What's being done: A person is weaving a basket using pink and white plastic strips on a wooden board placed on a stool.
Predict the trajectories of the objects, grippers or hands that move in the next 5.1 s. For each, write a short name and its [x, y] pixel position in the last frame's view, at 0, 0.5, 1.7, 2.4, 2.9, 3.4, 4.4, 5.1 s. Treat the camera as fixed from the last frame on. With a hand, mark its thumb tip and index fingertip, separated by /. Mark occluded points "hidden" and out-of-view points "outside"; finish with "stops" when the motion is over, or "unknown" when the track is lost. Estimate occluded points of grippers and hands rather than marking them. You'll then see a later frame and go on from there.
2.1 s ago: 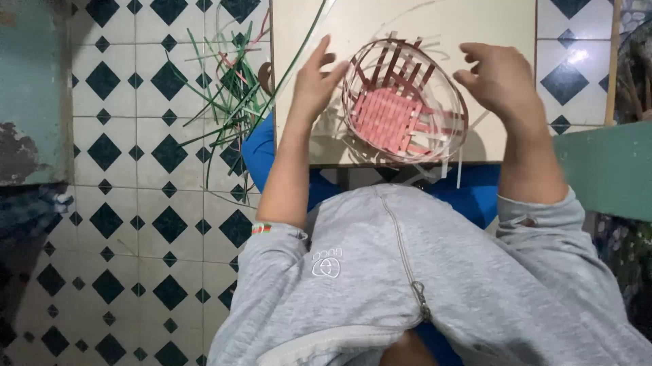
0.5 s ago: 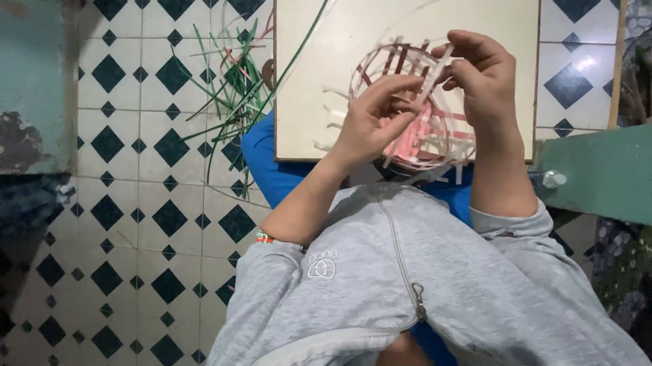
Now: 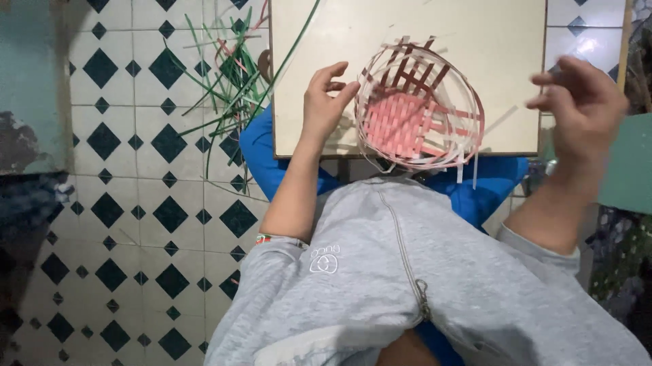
pink and white woven basket: [418, 107] [407, 97] [406, 76] [395, 90] [393, 91] [390, 93] [397, 91] [394, 87]
left hand: [356, 82]/[346, 64] [410, 95]/[404, 44] [352, 113]/[318, 81] [390, 132]/[399, 123] [399, 122]/[411, 93] [396, 127]/[411, 95] [399, 105]/[417, 93] [394, 125]/[422, 91]
right hand: [552, 85]/[557, 57] [466, 116]/[477, 95] [470, 79]/[488, 46] [520, 57]/[505, 58] [419, 30]/[421, 11] [411, 33]/[400, 29] [496, 73]/[497, 64] [424, 18]/[425, 17]

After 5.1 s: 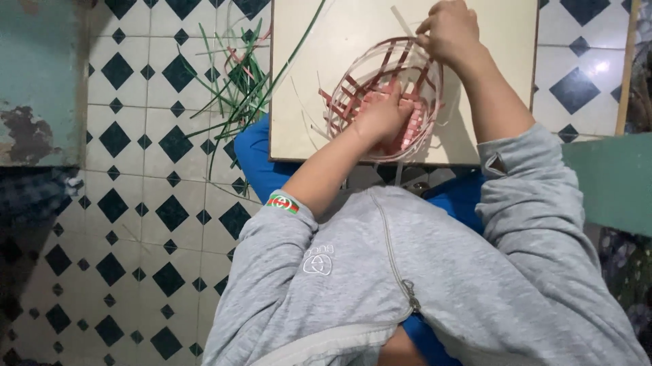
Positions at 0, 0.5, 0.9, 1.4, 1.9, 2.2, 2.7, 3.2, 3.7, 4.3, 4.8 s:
left hand: [383, 136]/[411, 104] [380, 121]/[412, 106] [381, 122]/[415, 105] [383, 130]/[414, 108] [403, 140]/[413, 125] [387, 132]/[417, 109] [381, 127]/[413, 102] [381, 126]/[413, 102] [378, 139]/[417, 99] [382, 135]/[410, 103] [375, 128]/[413, 98]
right hand: [417, 36]/[418, 35] [413, 42]/[421, 47] [417, 42]/[418, 47] [427, 34]/[429, 33] [383, 126]/[379, 126] [461, 77]/[464, 71] [418, 50]/[417, 27] [404, 74]/[395, 67] [412, 69]/[397, 63] [415, 69]/[395, 62] [415, 59]/[412, 38]

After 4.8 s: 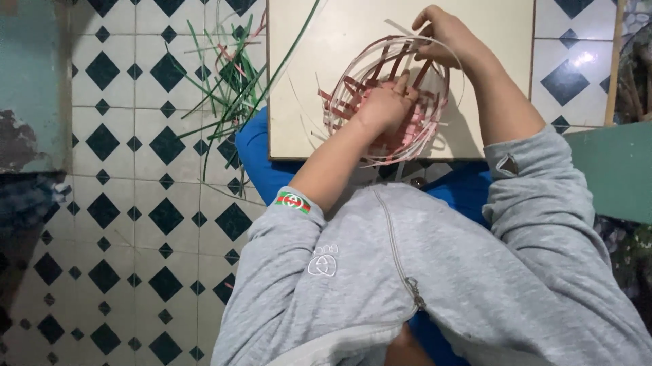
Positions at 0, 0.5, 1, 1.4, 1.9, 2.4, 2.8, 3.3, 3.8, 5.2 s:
left hand: [381, 122]/[418, 91] [384, 115]/[419, 94] [380, 122]/[421, 92] [387, 128]/[426, 82] [413, 66]/[416, 76] [415, 65]/[411, 80] [422, 70]/[409, 78] [422, 65]/[414, 91] [417, 72]/[407, 60] [296, 134]/[287, 122]
right hand: [420, 51]/[417, 30] [416, 43]/[427, 39] [424, 31]/[428, 36] [420, 33]/[429, 33] [420, 23]/[429, 33] [421, 19]/[437, 39] [424, 31]/[430, 49] [433, 70]/[422, 48] [444, 52]/[428, 48] [459, 48]/[461, 27]

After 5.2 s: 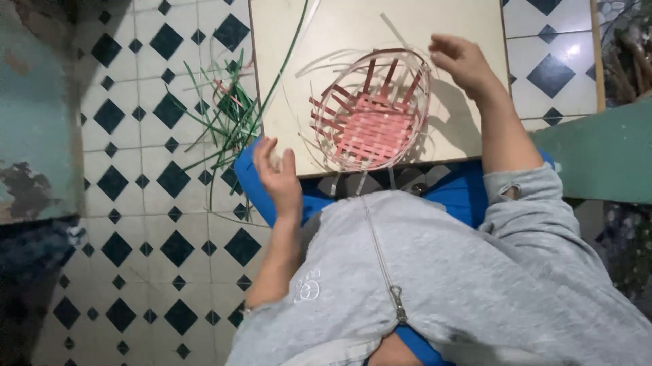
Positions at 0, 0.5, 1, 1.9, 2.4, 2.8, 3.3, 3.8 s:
pink and white woven basket: [371, 112] [388, 81] [380, 104] [376, 113] [379, 115] stops
left hand: [287, 151]/[277, 142] [352, 80]/[329, 25] [363, 72]/[366, 45] [383, 149]/[383, 117] [381, 140]/[392, 107] [385, 136]/[392, 105] [389, 137]/[389, 115] [383, 130]/[391, 94]
right hand: [432, 55]/[432, 36] [442, 101]/[443, 88] [422, 176]/[420, 159] [447, 80]/[448, 69] [457, 93]/[459, 81] [477, 85]/[483, 64] [464, 119]/[448, 109] [434, 106]/[430, 98]

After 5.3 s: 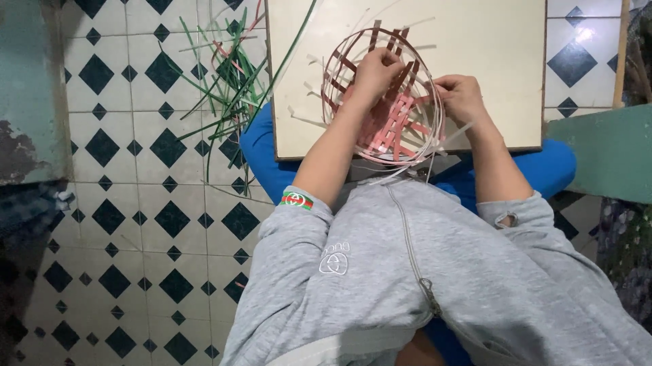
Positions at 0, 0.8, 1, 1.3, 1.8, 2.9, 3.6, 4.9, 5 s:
pink and white woven basket: [384, 98] [384, 97] [387, 94] [384, 92] [386, 92] [393, 87] stops
left hand: [401, 66]/[400, 67] [385, 52]/[385, 60] [399, 55]/[391, 50] [390, 98]/[392, 67] [381, 126]/[382, 110] [407, 77]/[393, 51] [405, 71]/[401, 60] [386, 72]/[391, 57] [388, 71]/[393, 58]
right hand: [424, 86]/[425, 87] [414, 59]/[409, 72] [408, 61]/[416, 66] [381, 42]/[414, 65] [384, 42]/[417, 56] [393, 28]/[400, 35] [398, 31]/[397, 33] [409, 49]/[407, 53] [412, 48]/[411, 55]

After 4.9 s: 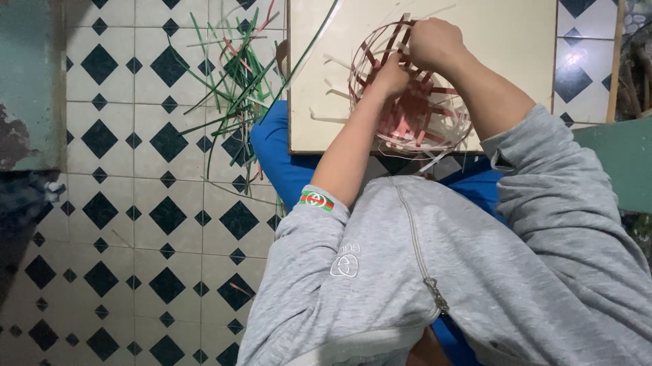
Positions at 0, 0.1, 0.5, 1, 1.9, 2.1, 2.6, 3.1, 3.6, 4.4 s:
left hand: [401, 75]/[406, 61] [402, 74]/[407, 62] [401, 73]/[394, 51] [390, 47]/[389, 47] [370, 55]/[376, 59] [364, 54]/[370, 56] [365, 65]/[355, 37] [359, 81]/[346, 56] [412, 128]/[406, 125] [416, 126]/[411, 123]
right hand: [426, 52]/[423, 57] [429, 52]/[427, 59] [427, 50]/[423, 58] [418, 52]/[419, 57] [393, 52]/[395, 54] [386, 55]/[398, 56] [538, 127]/[528, 133] [492, 68]/[488, 61] [494, 114]/[490, 118] [467, 98]/[478, 96]

